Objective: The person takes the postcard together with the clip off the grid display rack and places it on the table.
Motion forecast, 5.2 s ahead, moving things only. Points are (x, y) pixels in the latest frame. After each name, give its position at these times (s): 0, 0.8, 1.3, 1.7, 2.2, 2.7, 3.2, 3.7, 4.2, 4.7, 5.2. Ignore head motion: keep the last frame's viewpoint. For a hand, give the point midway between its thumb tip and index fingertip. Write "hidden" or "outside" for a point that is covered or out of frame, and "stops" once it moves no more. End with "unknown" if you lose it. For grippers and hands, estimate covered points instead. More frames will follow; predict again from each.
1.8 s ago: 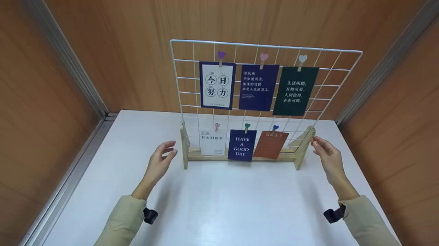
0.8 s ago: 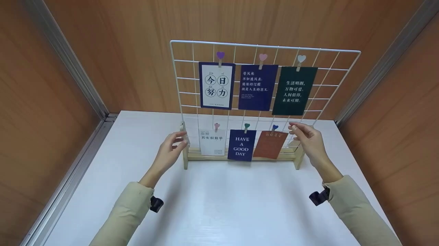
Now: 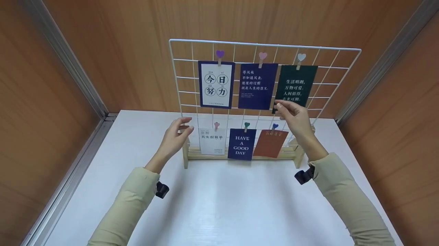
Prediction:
purple heart clip: (220, 57) (220, 57) (220, 57) (220, 57) (220, 57) (220, 57) (220, 57) (219, 56) (220, 57) (221, 57) (231, 61)
left hand: (188, 123) (192, 110) (195, 105) (196, 102) (197, 99) (198, 100) (200, 101) (200, 100) (199, 101) (198, 103) (194, 105)
right hand: (274, 103) (257, 85) (245, 73) (234, 66) (225, 58) (220, 54) (218, 53) (216, 52) (216, 53) (217, 52) (228, 57)

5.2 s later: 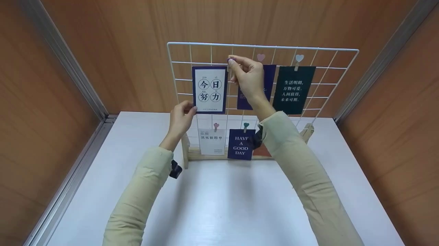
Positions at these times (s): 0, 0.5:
white postcard with blue border: (210, 90) (202, 96)
purple heart clip: (229, 64) (243, 76)
left hand: (193, 107) (186, 113)
right hand: (226, 59) (241, 72)

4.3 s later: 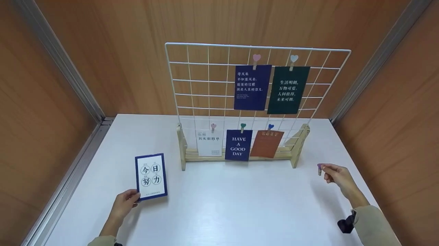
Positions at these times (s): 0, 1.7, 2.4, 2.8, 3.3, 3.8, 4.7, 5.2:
white postcard with blue border: (151, 177) (128, 191) stops
purple heart clip: (320, 169) (338, 191) stops
left hand: (136, 193) (111, 208) (109, 208) (109, 207) (111, 194) (136, 172) (167, 159) (180, 156)
right hand: (319, 168) (334, 188) (334, 192) (334, 192) (336, 187) (332, 175) (323, 160) (315, 154)

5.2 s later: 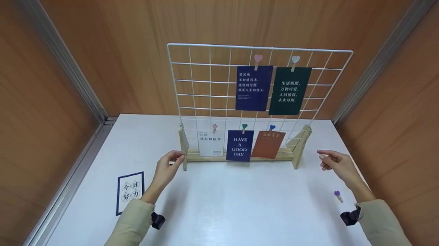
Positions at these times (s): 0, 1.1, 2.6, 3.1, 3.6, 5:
left hand: (181, 156) (203, 152) (218, 125) (223, 119) (227, 111) unknown
right hand: (316, 155) (287, 145) (283, 106) (281, 96) (274, 83) unknown

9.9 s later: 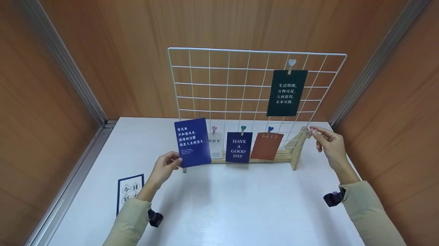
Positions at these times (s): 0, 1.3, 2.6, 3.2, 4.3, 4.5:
navy postcard with Chinese text: (193, 143) (166, 168) (165, 183) (165, 185) stops
pink heart clip: (311, 132) (323, 168) (325, 191) (327, 197) stops
left hand: (179, 158) (153, 184) (149, 195) (150, 198) stops
right hand: (309, 130) (320, 165) (321, 189) (323, 196) stops

